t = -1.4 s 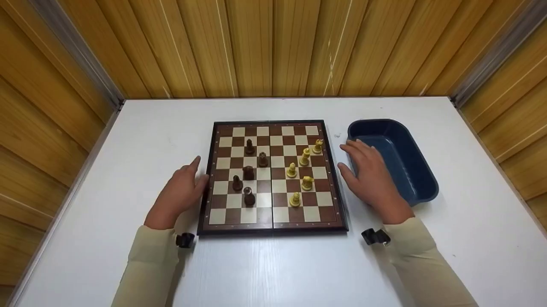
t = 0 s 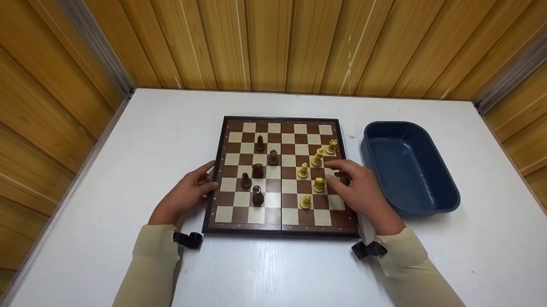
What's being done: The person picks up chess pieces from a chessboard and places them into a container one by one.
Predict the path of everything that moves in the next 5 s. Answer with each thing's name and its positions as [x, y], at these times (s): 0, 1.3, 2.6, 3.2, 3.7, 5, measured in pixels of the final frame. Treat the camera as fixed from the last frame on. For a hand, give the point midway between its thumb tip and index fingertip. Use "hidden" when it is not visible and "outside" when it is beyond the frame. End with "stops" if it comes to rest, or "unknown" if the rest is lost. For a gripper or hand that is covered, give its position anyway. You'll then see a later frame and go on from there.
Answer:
yellow chess knight: [319, 185] [318, 186] [342, 171] [361, 166] [376, 163] [396, 171]
right hand: [330, 174] [321, 184] [346, 168] [366, 163] [382, 161] [403, 170]

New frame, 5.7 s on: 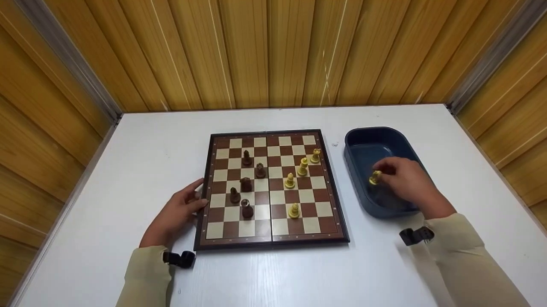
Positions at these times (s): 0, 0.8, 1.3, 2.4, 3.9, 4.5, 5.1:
yellow chess knight: [375, 177] [386, 197] stops
right hand: [381, 176] [381, 173] [377, 172] [365, 172] [327, 185] [316, 190] [298, 202]

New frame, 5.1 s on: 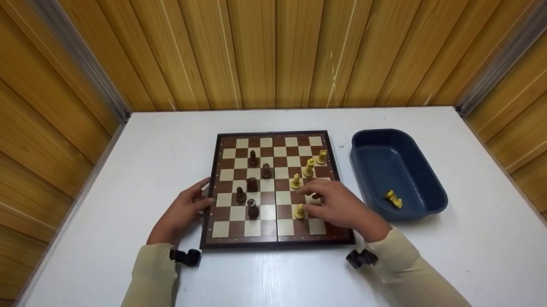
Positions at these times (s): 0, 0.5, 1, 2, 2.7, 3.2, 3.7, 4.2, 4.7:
yellow chess pawn: [300, 211] [300, 212] [300, 211] [306, 203] [318, 196] [329, 188] [341, 184] [352, 180] [363, 176]
right hand: [304, 203] [301, 210] [301, 211] [308, 203] [319, 195] [332, 188] [345, 183] [356, 178] [368, 173]

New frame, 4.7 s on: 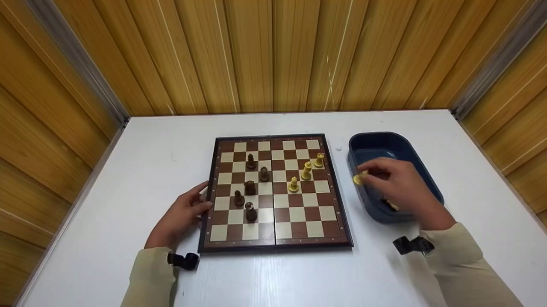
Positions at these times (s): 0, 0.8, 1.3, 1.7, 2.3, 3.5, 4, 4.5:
yellow chess pawn: [360, 178] [373, 176] [374, 179] [375, 183] [376, 186] [373, 190] stops
right hand: [365, 176] [378, 173] [379, 177] [380, 182] [381, 184] [374, 178] [365, 176] [352, 176]

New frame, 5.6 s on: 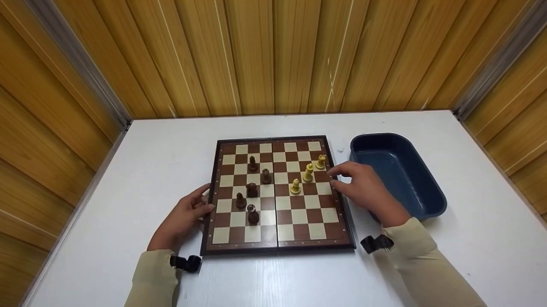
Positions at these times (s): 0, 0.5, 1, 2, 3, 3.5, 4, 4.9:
right hand: [334, 181] [326, 181] [319, 182] [304, 182] [297, 187] [296, 187] [297, 186] [304, 183]

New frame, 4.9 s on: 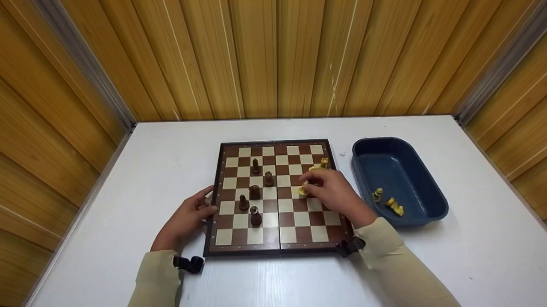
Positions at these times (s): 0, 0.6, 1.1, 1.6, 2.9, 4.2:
yellow chess bishop: [303, 189] [314, 187] [323, 184] [335, 180] [360, 174] [376, 171]
right hand: [306, 186] [316, 185] [325, 181] [339, 177] [364, 171] [381, 167]

